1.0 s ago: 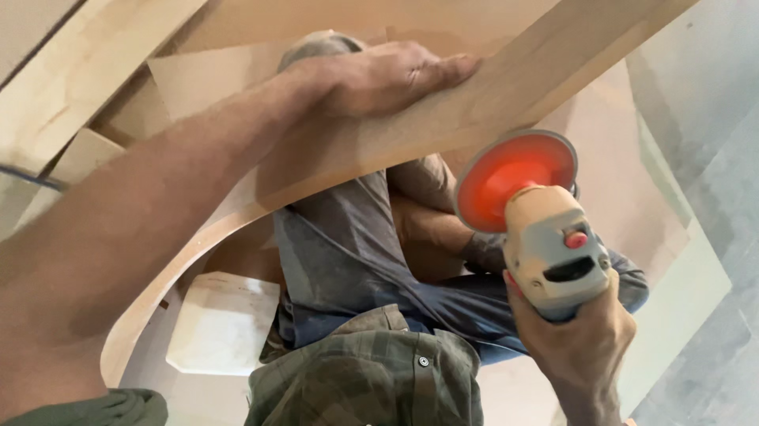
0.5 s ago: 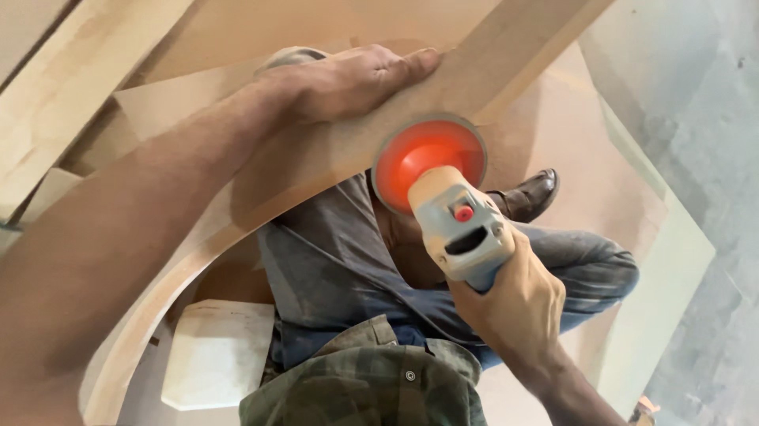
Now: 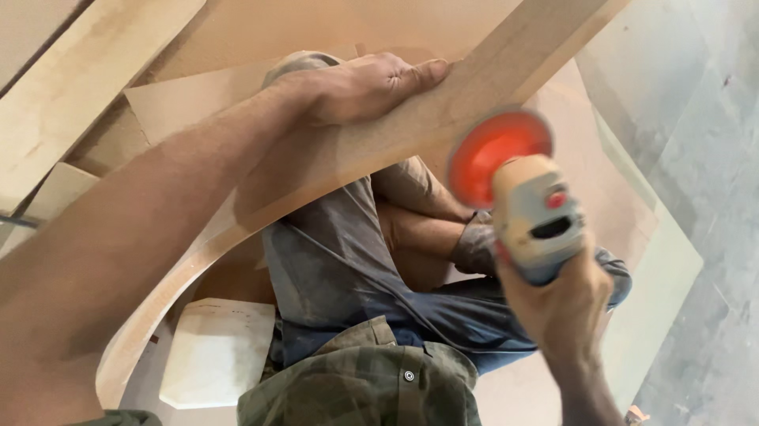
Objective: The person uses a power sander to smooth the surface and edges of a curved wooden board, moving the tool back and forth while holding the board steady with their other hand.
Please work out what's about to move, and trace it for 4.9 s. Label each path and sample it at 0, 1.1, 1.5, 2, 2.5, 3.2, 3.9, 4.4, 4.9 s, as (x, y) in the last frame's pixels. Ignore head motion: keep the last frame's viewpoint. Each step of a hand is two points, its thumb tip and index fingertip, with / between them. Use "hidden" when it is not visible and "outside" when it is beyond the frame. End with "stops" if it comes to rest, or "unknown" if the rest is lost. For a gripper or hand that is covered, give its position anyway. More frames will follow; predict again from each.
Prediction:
power sander with orange disc: (527, 201) (545, 206) (498, 198) (470, 206) (483, 210) (546, 213) (481, 195) (497, 200) (420, 213)
left hand: (443, 71)/(417, 105) (442, 74)/(420, 105) (443, 70)/(418, 105) (437, 66)/(417, 103) (434, 67)/(412, 103) (428, 66)/(405, 100) (427, 63)/(409, 101) (425, 60)/(407, 94) (419, 62)/(398, 98)
right hand: (495, 245)/(545, 224) (507, 252)/(555, 230) (484, 244)/(533, 230) (464, 259)/(510, 234) (469, 259)/(513, 231) (507, 254)/(558, 236) (468, 241)/(513, 222) (472, 248)/(521, 226) (426, 264)/(459, 222)

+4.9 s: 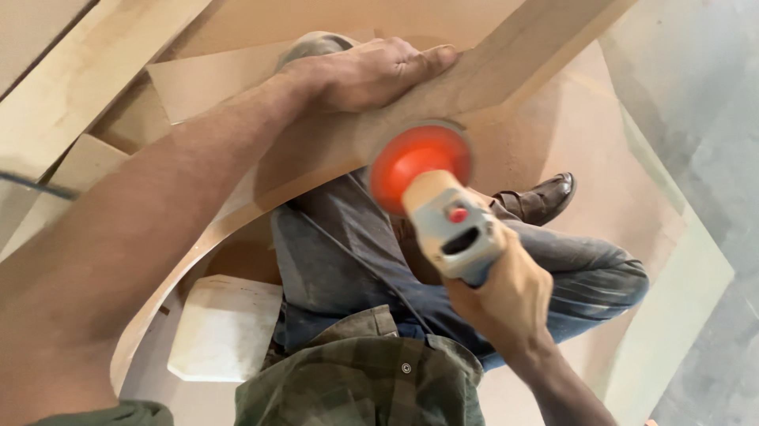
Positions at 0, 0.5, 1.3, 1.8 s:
power sander with orange disc: (442, 209) (561, 194) (532, 203) (452, 199)
right hand: (446, 260)/(481, 220) (521, 239)/(574, 224) (497, 242)/(546, 225) (459, 249)/(494, 218)

